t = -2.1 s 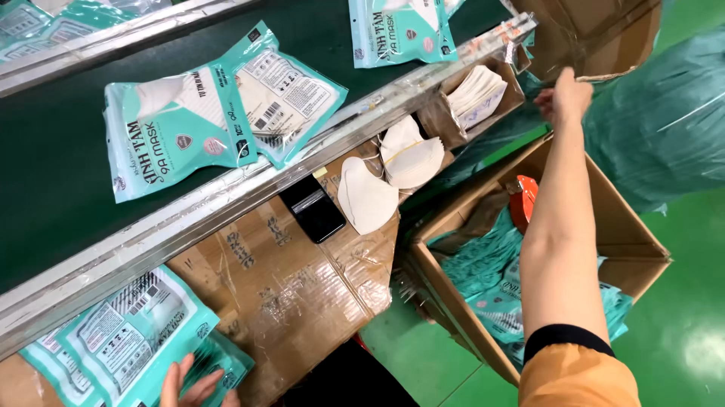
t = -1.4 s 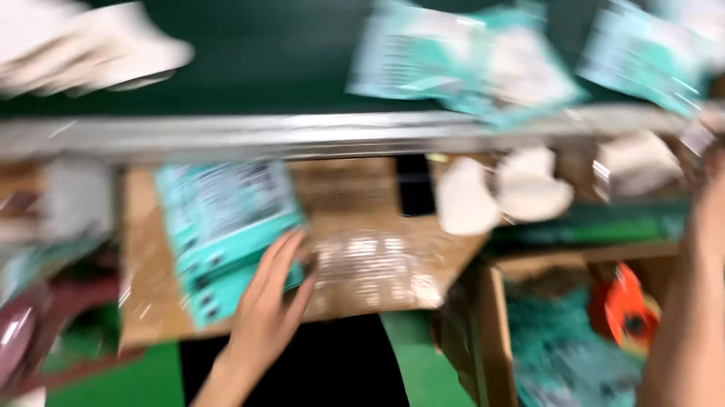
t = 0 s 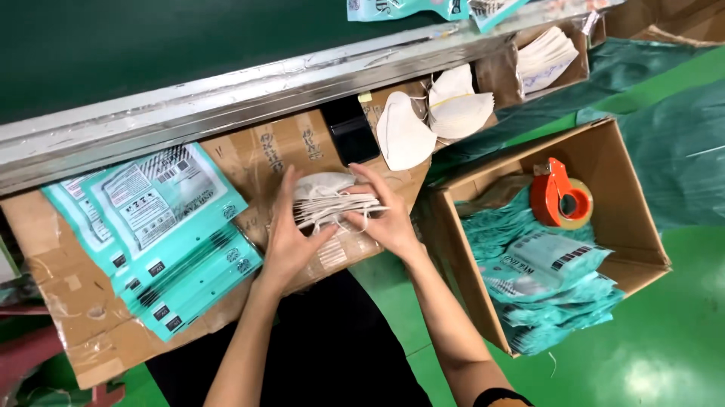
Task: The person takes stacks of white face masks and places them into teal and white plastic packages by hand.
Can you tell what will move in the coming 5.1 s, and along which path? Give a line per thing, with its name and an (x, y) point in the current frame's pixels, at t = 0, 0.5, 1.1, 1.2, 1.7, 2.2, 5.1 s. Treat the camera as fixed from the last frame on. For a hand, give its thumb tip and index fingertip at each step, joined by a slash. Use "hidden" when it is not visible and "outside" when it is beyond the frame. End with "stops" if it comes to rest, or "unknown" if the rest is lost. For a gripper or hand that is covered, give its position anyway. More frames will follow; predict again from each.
stack of white face masks: (332, 201) (329, 200) (325, 199) (324, 193) (308, 208) (210, 266) hidden
teal and white plastic package: (164, 203) (164, 203) (164, 203) (164, 203) (186, 202) (182, 211) (271, 274)
left hand: (337, 229)/(290, 164) (340, 230)/(279, 169) (340, 222)/(294, 170) (335, 213)/(292, 168) (203, 249)/(201, 234) (205, 245)/(199, 232) unknown
right hand: (345, 221)/(356, 165) (331, 219)/(354, 154) (330, 222)/(353, 162) (340, 223)/(339, 205) (355, 190)/(356, 177) (250, 209)/(250, 185) (278, 273)/(281, 266)

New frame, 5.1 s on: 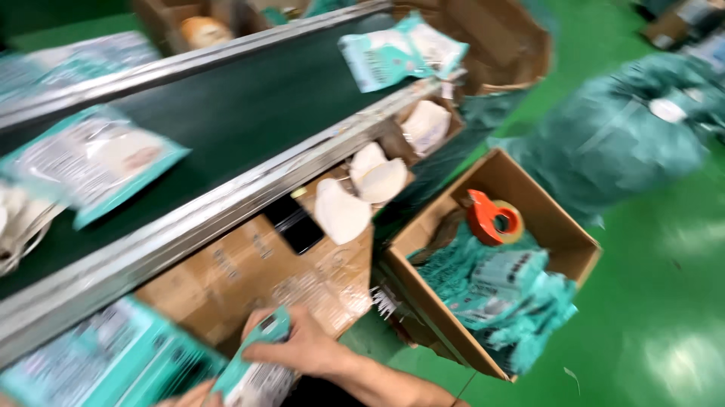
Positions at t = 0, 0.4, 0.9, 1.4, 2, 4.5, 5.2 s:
stack of white face masks: hidden hidden hidden hidden hidden outside (17, 194)
teal and white plastic package: (255, 367) (285, 106) (390, 71) stops
teal and white plastic package: (79, 362) (79, 362) (79, 362) (79, 362) (51, 369) (104, 350) (104, 350)
pile of flat teal packages: (119, 367) (119, 367) (119, 367) (107, 392) (112, 381) (137, 376) (137, 376)
right hand: (250, 354)/(252, 347) (296, 197)/(304, 170) unknown

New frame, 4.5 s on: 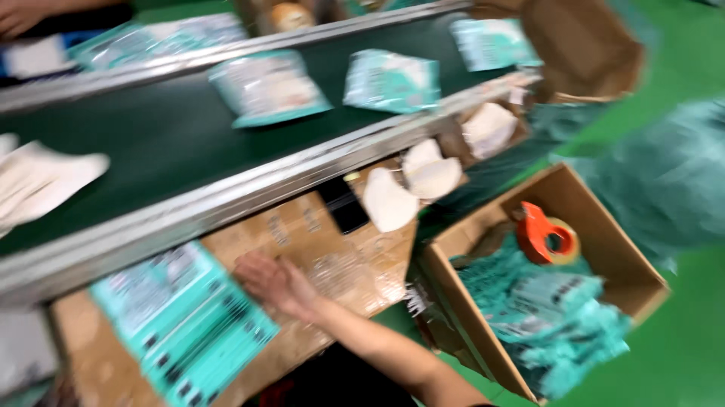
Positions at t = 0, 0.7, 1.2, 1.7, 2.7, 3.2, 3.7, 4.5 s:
stack of white face masks: (40, 183) (102, 156) (303, 297) (306, 282) (311, 296) (313, 280) (308, 272) (195, 312)
left hand: (410, 406)/(382, 385) (108, 184)/(99, 170) (283, 312)/(299, 285) (299, 314)/(281, 272) (320, 314)/(269, 267) (317, 291)/(281, 264) (190, 340)/(188, 329) (203, 314)/(192, 286)
right hand: (278, 251)/(244, 255) (268, 276)/(237, 274) (308, 292)/(304, 264) (323, 298)/(347, 216) (317, 316)/(327, 246) (331, 291)/(332, 254) (336, 271)/(334, 256) (213, 292)/(211, 278)

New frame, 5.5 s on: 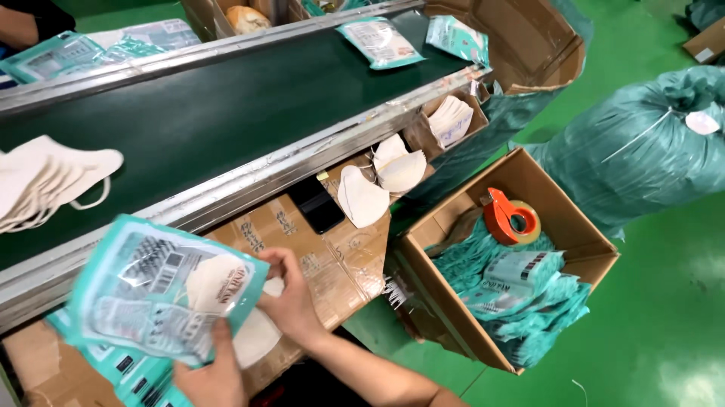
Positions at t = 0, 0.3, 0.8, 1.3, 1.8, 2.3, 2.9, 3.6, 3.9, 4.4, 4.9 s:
stack of white face masks: (236, 305) (220, 272) hidden hidden hidden hidden hidden hidden hidden hidden hidden
teal and white plastic package: (168, 292) (188, 280) (243, 322) (275, 330) (279, 330) (352, 79) stops
teal and white plastic package: hidden hidden (87, 321) (87, 321) (87, 321) (87, 321) (105, 320) (116, 320) (113, 328) (119, 322) (117, 312)
pile of flat teal packages: (125, 367) (125, 367) (125, 367) (125, 367) (125, 367) (125, 367) (146, 345) (147, 345) (146, 349) (149, 340) (144, 347)
left hand: (222, 322)/(199, 318) (252, 324)/(240, 313) (223, 324)/(202, 301) (197, 344)/(193, 342) (232, 333)/(230, 333) (87, 363)/(39, 361) (61, 374)/(53, 365) (90, 381)/(81, 382) (80, 369)/(42, 360) (51, 384)/(40, 371) outside/(58, 394)
right hand: (241, 297)/(255, 265) (267, 308)/(259, 301) (273, 322)/(271, 302) (298, 259)/(299, 258) (268, 310)/(280, 307) (235, 223)/(227, 207) (184, 294)/(167, 281) (194, 297)/(184, 277) (158, 293)/(165, 277) (188, 268)/(174, 260) (224, 345)/(206, 339)

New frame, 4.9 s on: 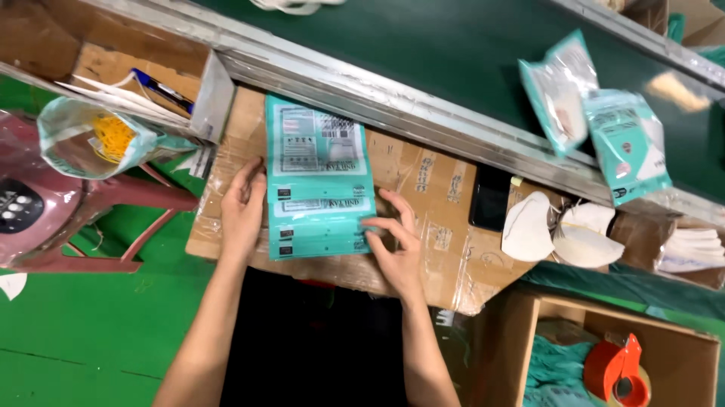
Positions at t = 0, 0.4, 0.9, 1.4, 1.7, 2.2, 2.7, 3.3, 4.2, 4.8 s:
stack of white face masks: hidden outside (462, 152) (478, 216) (467, 239) (469, 220) (377, 197) (393, 194) hidden hidden
teal and white plastic package: (317, 147) (317, 147) (317, 147) (317, 147) (317, 147) (317, 147) (322, 129) (373, 143) (390, 166) (405, 250)
left hand: (264, 178)/(262, 159) (369, 32)/outside (462, 190)/(488, 173) (453, 251)/(451, 172) (450, 254)/(452, 187) (426, 227)/(442, 199) (330, 167)/(334, 163) (375, 224)/(376, 214) (422, 303)/(430, 284) (382, 217)/(383, 206)
right hand: (370, 236)/(366, 221) (419, 213)/(422, 196) (493, 210)/(547, 181) (460, 237)/(512, 200) (449, 245)/(506, 210) (487, 232)/(504, 215) (415, 183)/(412, 167) (401, 204)/(415, 190) (428, 222)/(428, 212) (469, 237)/(473, 221)

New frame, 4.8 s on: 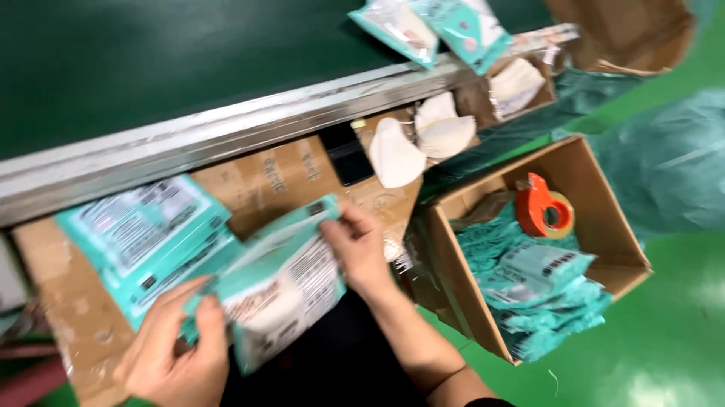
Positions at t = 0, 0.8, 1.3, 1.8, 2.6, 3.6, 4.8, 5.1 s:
stack of white face masks: hidden (14, 84) (14, 84) (24, 44) (261, 162) (332, 233) (206, 251) (201, 254)
teal and white plastic package: (278, 283) (288, 279) (345, 109) (329, 51) stops
left hand: (202, 294)/(197, 282) (228, 281)/(228, 272) (199, 254)/(140, 216) (100, 59)/(76, 10) (304, 211)/(298, 177) (326, 248)/(294, 205) (170, 254)/(167, 249) (189, 234)/(184, 234)
right hand: (322, 231)/(316, 214) (306, 230)/(310, 233) (354, 124)/(364, 127) (266, 223)/(257, 215) (323, 204)/(331, 159) (325, 253)/(338, 194) (229, 221)/(211, 209) (225, 219)/(208, 209)

